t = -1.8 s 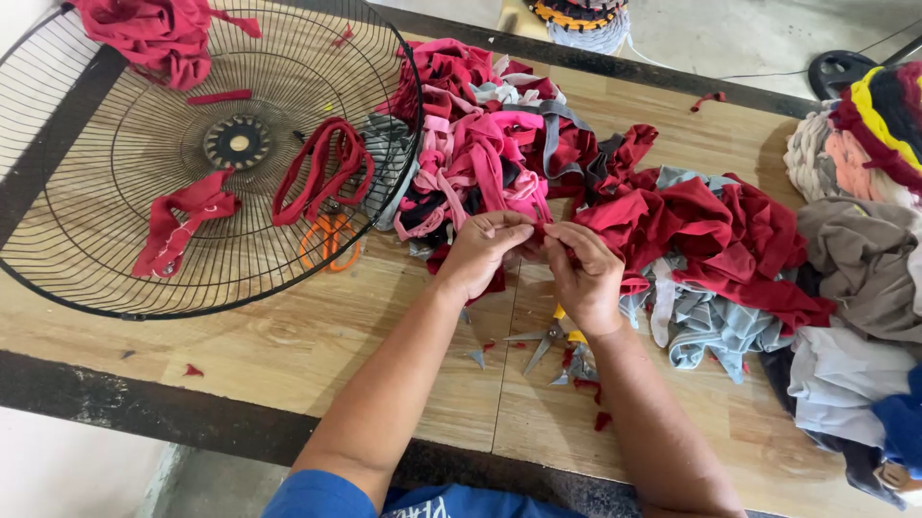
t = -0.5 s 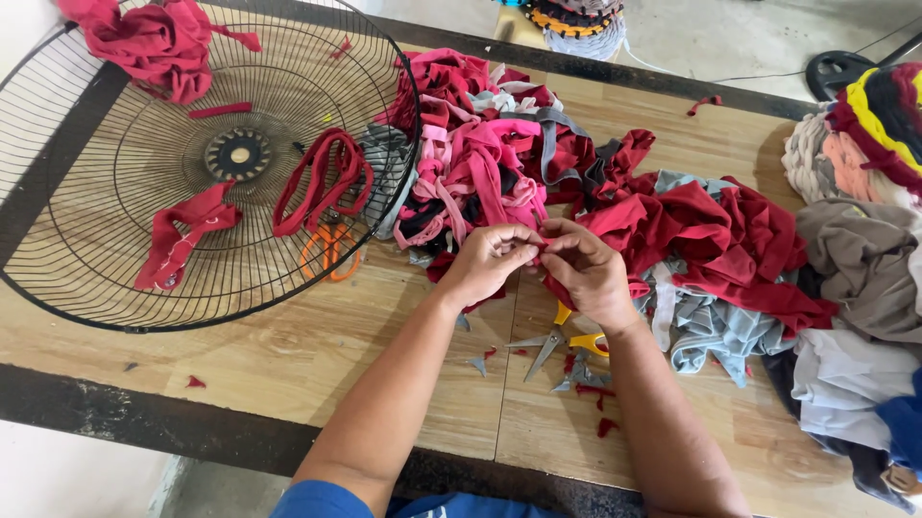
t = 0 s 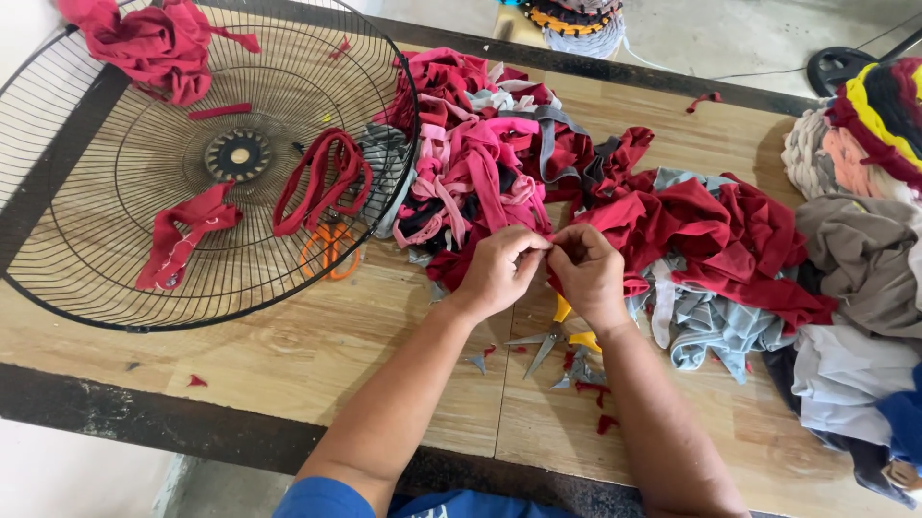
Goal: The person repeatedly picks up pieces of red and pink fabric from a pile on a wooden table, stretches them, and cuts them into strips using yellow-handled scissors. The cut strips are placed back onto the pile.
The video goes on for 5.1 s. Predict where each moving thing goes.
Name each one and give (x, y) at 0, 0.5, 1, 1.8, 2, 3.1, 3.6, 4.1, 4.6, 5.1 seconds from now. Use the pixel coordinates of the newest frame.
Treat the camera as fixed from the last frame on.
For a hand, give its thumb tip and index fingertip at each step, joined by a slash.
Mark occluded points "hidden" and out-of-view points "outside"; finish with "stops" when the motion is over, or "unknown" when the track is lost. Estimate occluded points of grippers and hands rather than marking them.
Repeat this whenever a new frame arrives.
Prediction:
long red fabric strip: (550, 246) (541, 254) (542, 248) (543, 248) (548, 247) (550, 228) (570, 234) (550, 234) (537, 226) (551, 231)
left hand: (544, 250)/(550, 246) (534, 255)/(538, 243) (527, 250)/(538, 245) (531, 237)/(538, 240) (533, 234)/(539, 237) (509, 207)/(512, 206) (493, 204)/(492, 214) (555, 252)/(554, 230) (508, 221)/(515, 205) (514, 239)/(522, 228)
right hand: (553, 253)/(554, 242) (546, 255)/(541, 250) (540, 252)/(546, 239) (548, 242)/(554, 242) (558, 238)/(563, 242) (589, 221)/(584, 226) (691, 207)/(684, 209) (566, 228)/(564, 234) (582, 228)/(554, 238) (621, 210)/(631, 209)

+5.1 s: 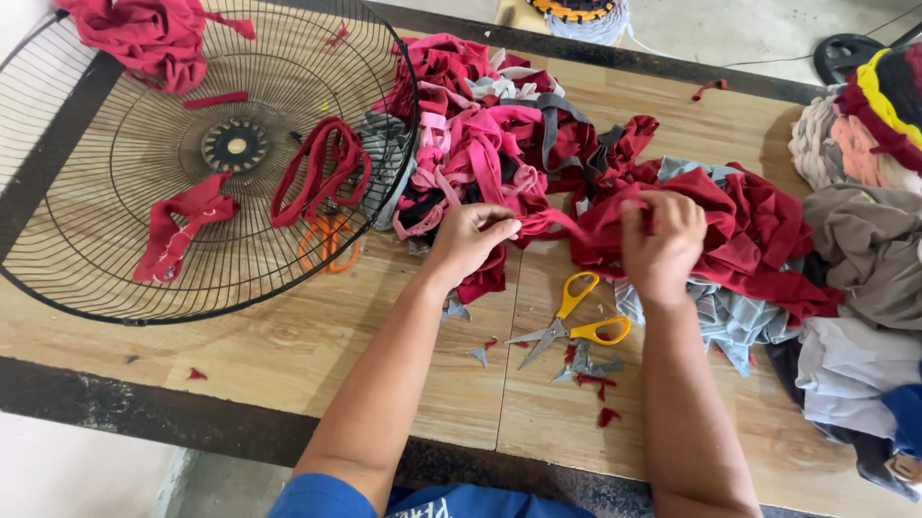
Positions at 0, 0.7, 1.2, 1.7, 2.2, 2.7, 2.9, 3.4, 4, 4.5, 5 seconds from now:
long red fabric strip: (555, 222) (541, 223) (555, 198) (540, 237) (564, 239) (544, 231) (539, 231) (540, 233) (559, 247) (541, 237) (552, 228)
left hand: (516, 230)/(524, 219) (533, 241)/(532, 229) (490, 187)/(487, 194) (546, 253)/(546, 226) (534, 248)/(537, 246) (528, 239)/(527, 231) (531, 239)/(531, 228) (519, 236)/(524, 223) (527, 260)/(534, 250) (534, 250)/(538, 234) (546, 229)/(543, 215)
right hand: (627, 200)/(636, 199) (558, 223)/(564, 225) (633, 200)/(624, 203) (558, 230)/(560, 231) (622, 207)/(630, 202) (550, 233)/(561, 224) (545, 232)/(551, 229) (558, 234)/(565, 227) (604, 231)/(587, 230) (542, 238)/(551, 240) (564, 222)/(561, 229)

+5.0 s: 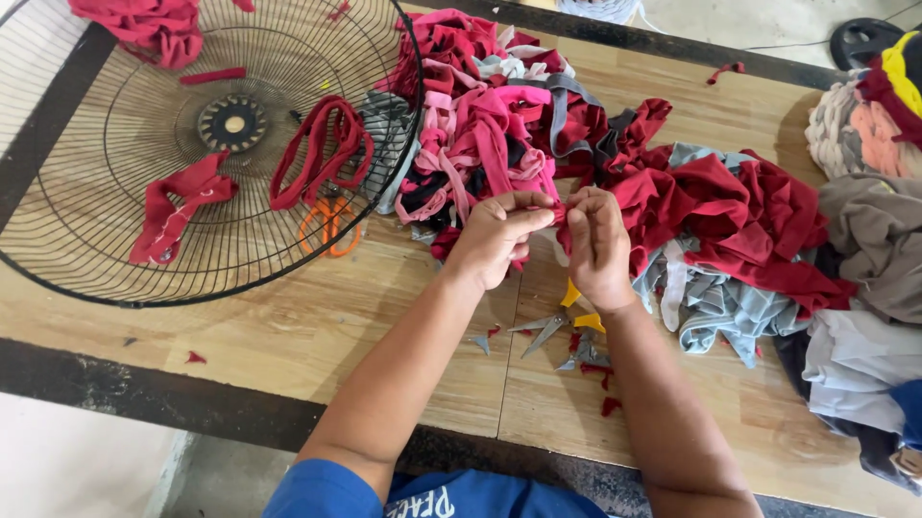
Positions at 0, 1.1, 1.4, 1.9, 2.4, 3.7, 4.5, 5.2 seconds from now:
long red fabric strip: (560, 216) (567, 234) (564, 232) (557, 208) (561, 209) (556, 240) (562, 220) (561, 224)
left hand: (555, 217)/(552, 202) (555, 226)/(557, 223) (556, 228)/(550, 218) (546, 212)/(541, 204) (561, 219)/(554, 210) (551, 240)/(551, 230) (548, 222)/(540, 214) (538, 235)/(538, 223)
right hand: (573, 209)/(570, 217) (580, 208)/(568, 218) (571, 206)/(557, 211) (567, 216)/(568, 211) (572, 212)/(573, 208) (558, 227)/(559, 224) (583, 209)/(569, 186) (580, 221)/(590, 196)

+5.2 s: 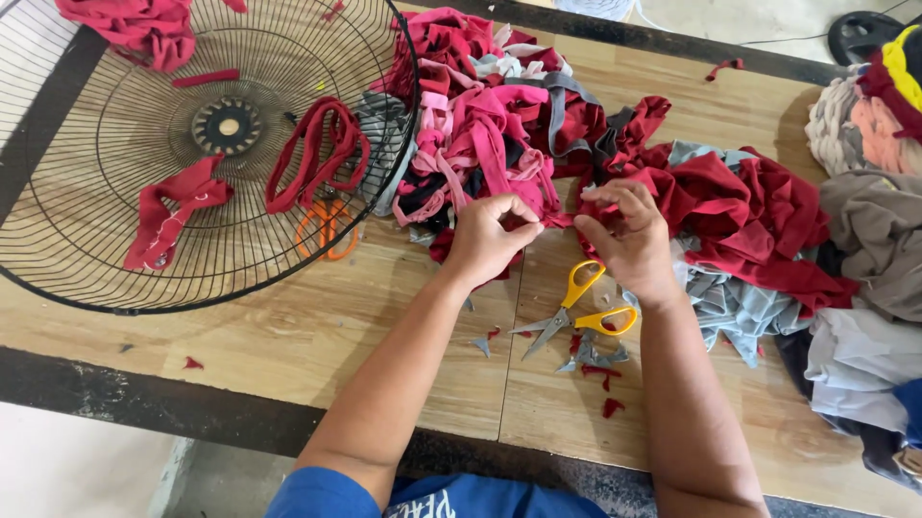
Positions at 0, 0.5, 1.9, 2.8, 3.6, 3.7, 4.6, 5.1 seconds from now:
long red fabric strip: (559, 222) (550, 220) (549, 220) (562, 225) (562, 242) (565, 246) (559, 228) (551, 218)
left hand: (536, 232)/(537, 220) (537, 226)/(543, 214) (537, 220)/(544, 216) (550, 216)/(551, 219) (555, 233)/(566, 227) (554, 236)/(566, 229) (560, 243)/(562, 229) (547, 215)/(548, 206)
right hand: (578, 217)/(588, 192) (556, 240)/(554, 215) (558, 224)/(557, 218) (563, 224)/(567, 215) (572, 232)/(563, 226) (574, 235)/(568, 230) (577, 236)/(566, 227) (559, 224)/(559, 211)

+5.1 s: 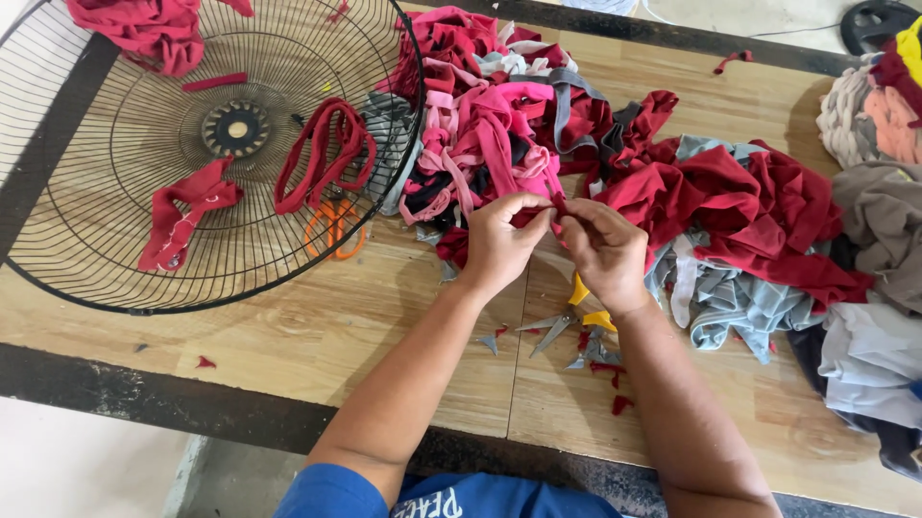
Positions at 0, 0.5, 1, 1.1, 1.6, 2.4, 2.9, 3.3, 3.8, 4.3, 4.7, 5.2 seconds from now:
long red fabric strip: (556, 216) (560, 211) (549, 233) (549, 233) (554, 217) (558, 222) (559, 217) (556, 219) (561, 217) (559, 218) (558, 220) (567, 219)
left hand: (552, 213)/(553, 203) (547, 206)/(550, 203) (558, 217)/(549, 194) (560, 219)/(555, 201) (555, 219)/(564, 197) (557, 215)/(554, 206) (552, 214)/(541, 202) (551, 214)/(556, 207) (555, 214)/(559, 207) (548, 205)/(555, 204) (553, 211)/(560, 210) (566, 216)/(569, 215)
right hand: (564, 221)/(564, 209) (578, 205)/(573, 202) (566, 213)/(569, 193) (568, 214)/(573, 189) (567, 213)/(574, 189) (577, 210)/(577, 197) (556, 221)/(563, 214) (564, 217)/(565, 203) (563, 218)/(570, 202) (574, 218)/(577, 215) (564, 224)/(570, 209) (576, 224)/(570, 214)

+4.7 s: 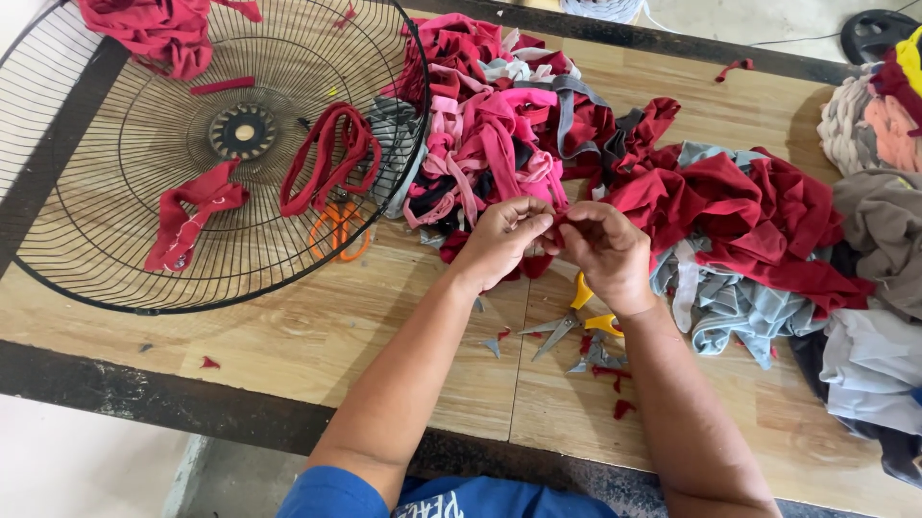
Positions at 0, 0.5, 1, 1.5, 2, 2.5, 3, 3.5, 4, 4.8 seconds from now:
long red fabric strip: (558, 226) (567, 225) (569, 245) (564, 233) (567, 233) (569, 241) (560, 221) (560, 219) (558, 226) (564, 228)
left hand: (552, 217)/(559, 217) (565, 223)/(568, 221) (556, 239)/(560, 228) (555, 223)/(556, 216) (555, 232)/(562, 219) (560, 230)/(566, 223) (555, 216)/(555, 208) (553, 212)/(551, 207) (557, 226)/(554, 220) (550, 217)/(552, 219)
right hand: (563, 230)/(569, 215) (575, 230)/(569, 220) (568, 238)/(570, 227) (579, 225)/(576, 225) (579, 223)/(576, 215) (581, 214)/(570, 219) (574, 217)/(581, 210) (581, 211)/(569, 216) (564, 218)/(567, 216) (581, 214)/(569, 227)

